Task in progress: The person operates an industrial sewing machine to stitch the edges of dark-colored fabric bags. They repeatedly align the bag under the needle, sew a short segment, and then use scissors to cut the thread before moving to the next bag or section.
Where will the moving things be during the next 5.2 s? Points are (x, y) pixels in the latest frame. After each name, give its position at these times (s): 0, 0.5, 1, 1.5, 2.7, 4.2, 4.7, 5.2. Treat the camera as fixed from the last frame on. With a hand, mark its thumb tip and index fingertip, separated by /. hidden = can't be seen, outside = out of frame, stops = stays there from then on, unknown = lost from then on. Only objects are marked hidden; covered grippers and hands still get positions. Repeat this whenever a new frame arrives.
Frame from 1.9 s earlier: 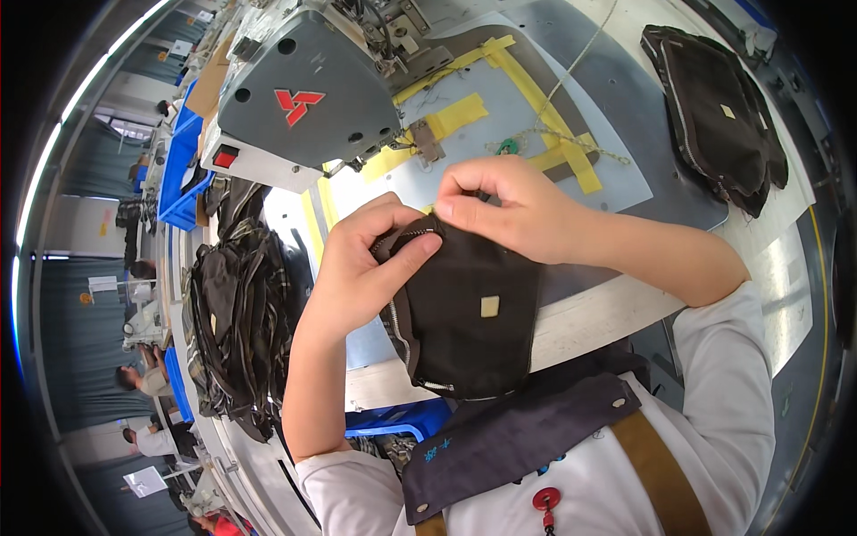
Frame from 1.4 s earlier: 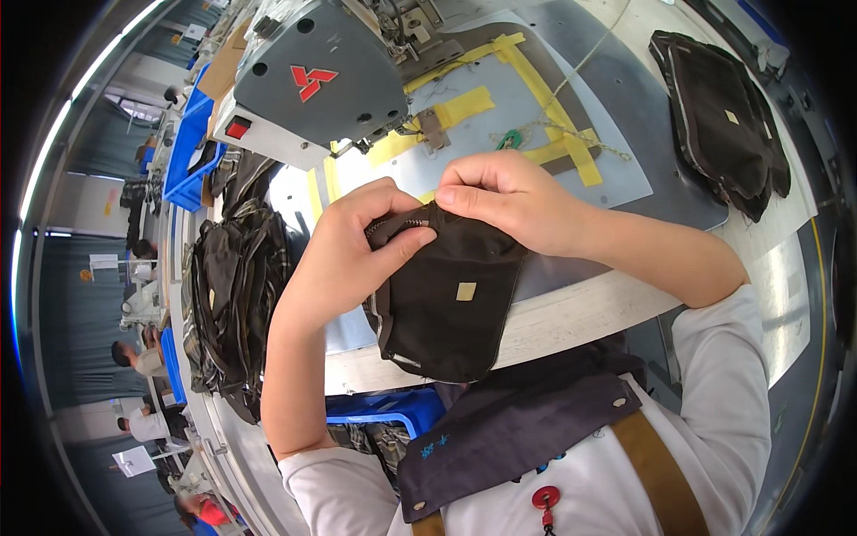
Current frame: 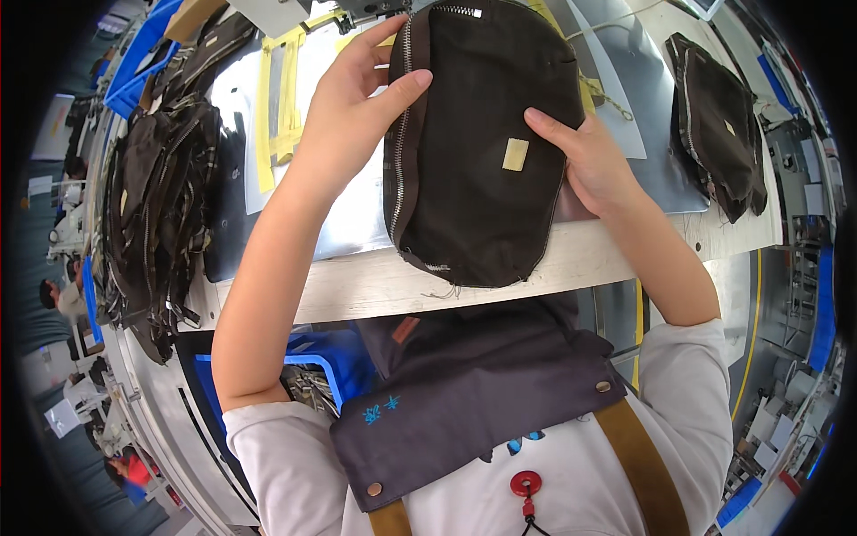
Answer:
dark zippered fabric bag: (479, 145) (496, 130) (600, 119) (582, 130) (520, 176) (482, 236) (493, 240) (486, 252)
left hand: (431, 78)/(406, 25) (395, 166)/(354, 132) (511, 213)/(507, 182) (460, 203)/(467, 173) (513, 138)/(491, 35) (503, 142)/(507, 136) (492, 149)/(487, 134) (487, 184)/(500, 143)
right hand: (530, 109)/(515, 96) (551, 97)/(532, 85) (679, 109)/(630, 78) (719, 171)/(687, 122) (520, 224)/(514, 167) (527, 174)/(506, 165) (533, 163)/(508, 160) (527, 154)/(509, 172)

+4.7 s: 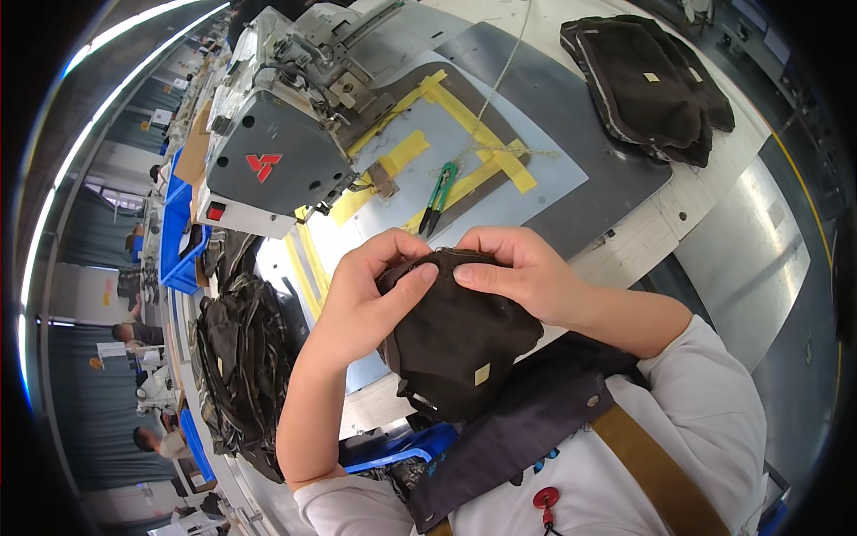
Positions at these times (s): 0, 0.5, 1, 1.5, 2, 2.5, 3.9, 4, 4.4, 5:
dark zippered fabric bag: (458, 332) (456, 342) (523, 261) (618, 86) stops
dark zippered fabric bag: (241, 368) (241, 368) (241, 368) (241, 368) (241, 368) (241, 368) (241, 368) (241, 368) (230, 365) (475, 301)
green thread snips: (438, 200) (438, 200) (438, 200) (438, 200) (438, 200) (438, 200) (502, 112) (519, 112) (513, 119) (515, 125)
left hand: (431, 276)/(427, 265) (439, 299)/(432, 270) (361, 352)/(385, 330) (207, 498)/(297, 535) (181, 452)/(267, 482) (173, 462)/(272, 494) (217, 497)/(252, 502) (227, 388)/(230, 392) (198, 412)/(202, 414) (395, 269)/(399, 268)
right hand: (457, 272)/(447, 275) (450, 269)/(451, 283) (516, 188)/(498, 171) (568, 21)/(562, 7) (572, 14)/(568, 5) (566, 19)/(561, 7) (504, 113)/(492, 101) (522, 111)/(511, 99) (516, 119)/(505, 107) (436, 279)/(403, 253)

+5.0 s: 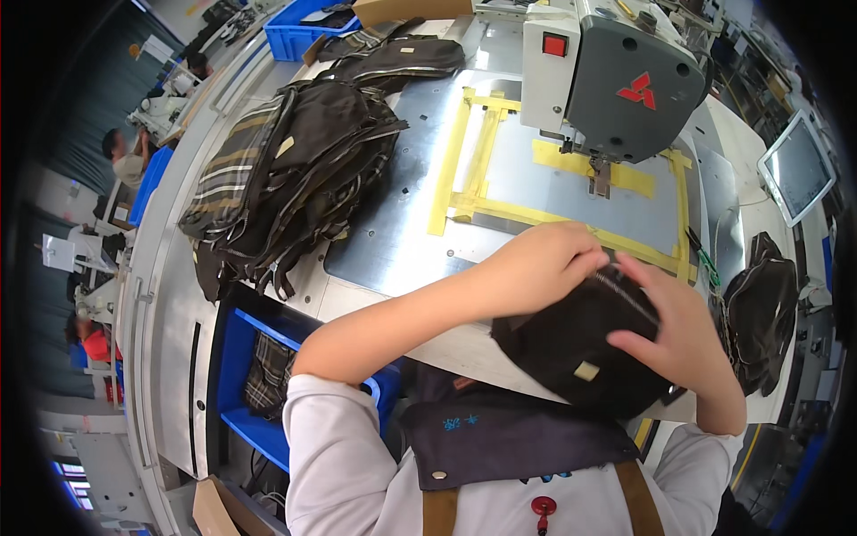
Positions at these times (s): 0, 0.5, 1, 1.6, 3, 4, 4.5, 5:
dark zippered fabric bag: (589, 335) (588, 315) (580, 308) (532, 298) (535, 303) stops
left hand: (599, 266)/(592, 264) (579, 231)/(580, 214) (575, 217)/(563, 198) (570, 215)/(571, 206) (574, 231)/(576, 220) (580, 229)/(578, 220) (572, 223)/(569, 217) (570, 223)/(567, 214)
right hand: (632, 314)/(624, 268) (596, 239)/(591, 236) (598, 213)/(594, 214) (593, 223)/(592, 218) (589, 223)/(591, 224) (591, 221)/(593, 231) (593, 224)/(596, 229) (600, 215)/(602, 212)

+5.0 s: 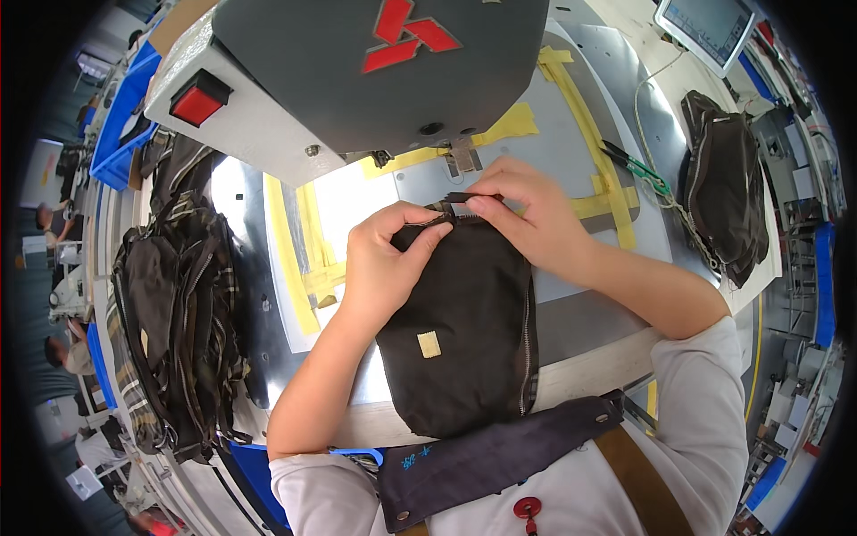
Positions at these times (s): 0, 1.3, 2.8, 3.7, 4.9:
dark zippered fabric bag: (459, 328) (462, 328) (461, 331) (463, 326) (481, 282)
left hand: (441, 230)/(432, 220) (444, 235)/(431, 231) (448, 232)/(439, 225) (441, 219)/(434, 212) (446, 166)/(433, 153)
right hand: (470, 207)/(471, 198) (470, 231)/(469, 226) (468, 222)/(474, 221) (468, 219)/(472, 211) (487, 159)/(479, 154)

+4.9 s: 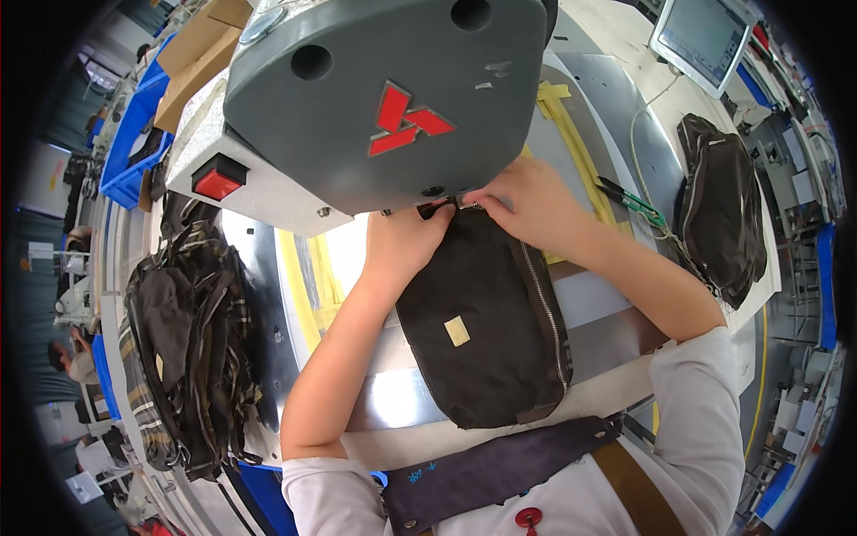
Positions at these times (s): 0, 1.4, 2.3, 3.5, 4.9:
left hand: (448, 206)/(436, 193) (443, 236)/(436, 212) (457, 257)/(454, 217) (455, 259)/(452, 218) (449, 260)/(446, 214)
right hand: (487, 201)/(479, 196) (485, 222)/(463, 208) (487, 198)/(487, 189) (492, 215)/(473, 205) (497, 230)/(478, 211)

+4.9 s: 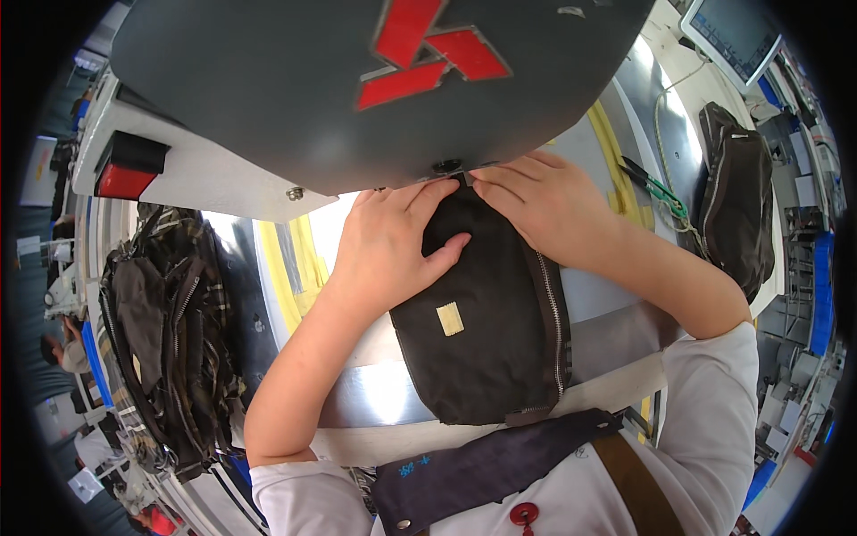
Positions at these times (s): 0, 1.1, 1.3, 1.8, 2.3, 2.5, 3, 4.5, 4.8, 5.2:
dark zippered fabric bag: (482, 306) (480, 294) (487, 304) (487, 305) (487, 303) (482, 291) (484, 293) (483, 382) stops
green thread snips: (653, 188) (653, 188) (653, 188) (653, 188) (653, 188) (653, 188) (653, 188) (533, 257) (497, 256) (497, 255)
left hand: (450, 239)/(449, 186) (448, 222)/(441, 175) (458, 238)/(449, 190) (458, 240)/(449, 194) (459, 234)/(450, 191) (452, 220)/(440, 180) (453, 219)/(442, 180) (472, 316)/(479, 294) stops
right hand: (507, 207)/(486, 184) (506, 193)/(483, 171) (511, 205)/(489, 183) (512, 210)/(493, 188) (511, 206)/(494, 185) (509, 194)/(491, 174) (511, 194)/(491, 173) (528, 248)/(526, 226) (506, 246)/(514, 230) (504, 246)/(515, 231)

